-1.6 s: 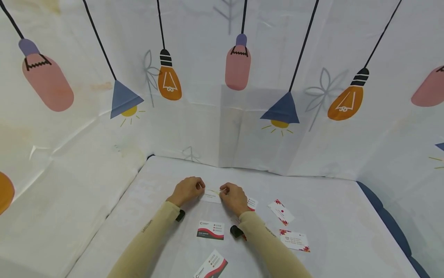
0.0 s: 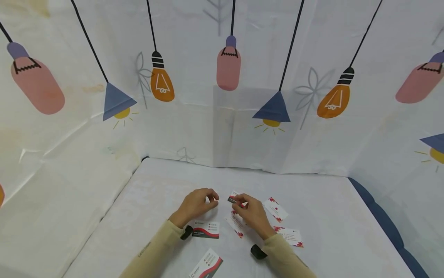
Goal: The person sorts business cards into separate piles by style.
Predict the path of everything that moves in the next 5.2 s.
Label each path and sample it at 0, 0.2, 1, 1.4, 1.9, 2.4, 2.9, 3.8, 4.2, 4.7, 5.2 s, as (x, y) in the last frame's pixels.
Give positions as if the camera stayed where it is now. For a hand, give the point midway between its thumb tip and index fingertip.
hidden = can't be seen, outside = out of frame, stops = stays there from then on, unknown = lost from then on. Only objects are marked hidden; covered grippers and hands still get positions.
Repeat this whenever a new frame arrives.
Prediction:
left hand: (217, 204) (218, 205) (227, 200) (232, 196) (233, 196) (234, 196) (235, 197) (232, 199) stops
right hand: (234, 205) (238, 208) (248, 205) (248, 205) (248, 206) (248, 205) (247, 205) stops

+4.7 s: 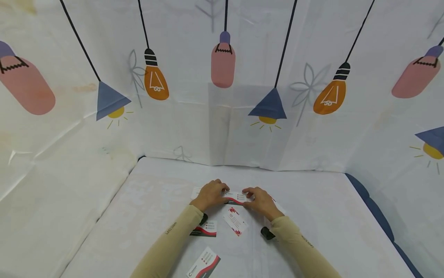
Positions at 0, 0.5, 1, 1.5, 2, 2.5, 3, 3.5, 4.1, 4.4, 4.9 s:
left hand: (229, 198) (229, 198) (222, 198) (214, 206) (205, 215) (198, 224) (196, 229) (196, 230) (196, 230) (196, 230) (196, 227)
right hand: (244, 201) (244, 200) (242, 199) (234, 208) (225, 215) (216, 223) (212, 230) stops

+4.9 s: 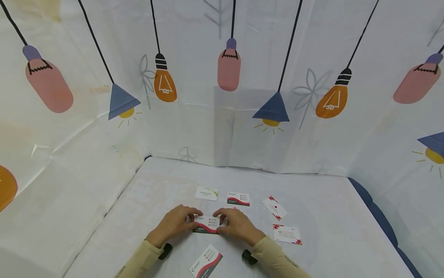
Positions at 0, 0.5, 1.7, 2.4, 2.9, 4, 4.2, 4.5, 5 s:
business card with red and dark wave: (207, 225) (208, 223) (213, 218) (218, 213) (223, 208) (240, 195) stops
left hand: (199, 224) (201, 222) (206, 217) (211, 212) (217, 206) (234, 195) stops
right hand: (215, 228) (216, 226) (221, 221) (225, 215) (231, 209) (247, 197) stops

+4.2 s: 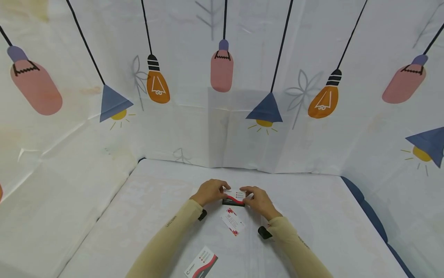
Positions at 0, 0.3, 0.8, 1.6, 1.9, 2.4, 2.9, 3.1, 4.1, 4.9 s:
left hand: (229, 195) (229, 196) (229, 196) (228, 197) (226, 196) (220, 203) (214, 215) (209, 221) (195, 257) (199, 268)
right hand: (243, 198) (242, 198) (242, 199) (243, 199) (243, 199) (239, 200) (237, 208) (234, 213) (214, 230) (210, 250)

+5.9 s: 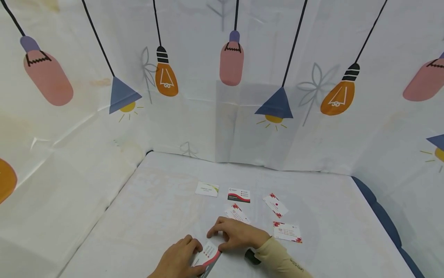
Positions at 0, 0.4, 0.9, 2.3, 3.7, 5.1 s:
business card with red and dark wave: (207, 257) (207, 257) (207, 257) (201, 239) (211, 208) (239, 192)
left hand: (204, 266) (203, 266) (203, 264) (191, 239) (201, 205) (230, 188)
right hand: (214, 248) (213, 249) (213, 248) (213, 239) (225, 208) (250, 193)

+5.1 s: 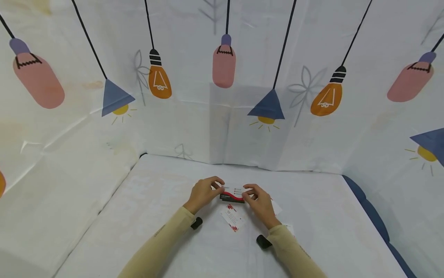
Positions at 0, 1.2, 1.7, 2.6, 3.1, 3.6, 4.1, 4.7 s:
left hand: (224, 189) (227, 191) (226, 192) (222, 191) (221, 199) (226, 204) (239, 205) (252, 198)
right hand: (243, 193) (245, 195) (245, 196) (246, 193) (248, 200) (258, 205) (271, 206) (278, 209)

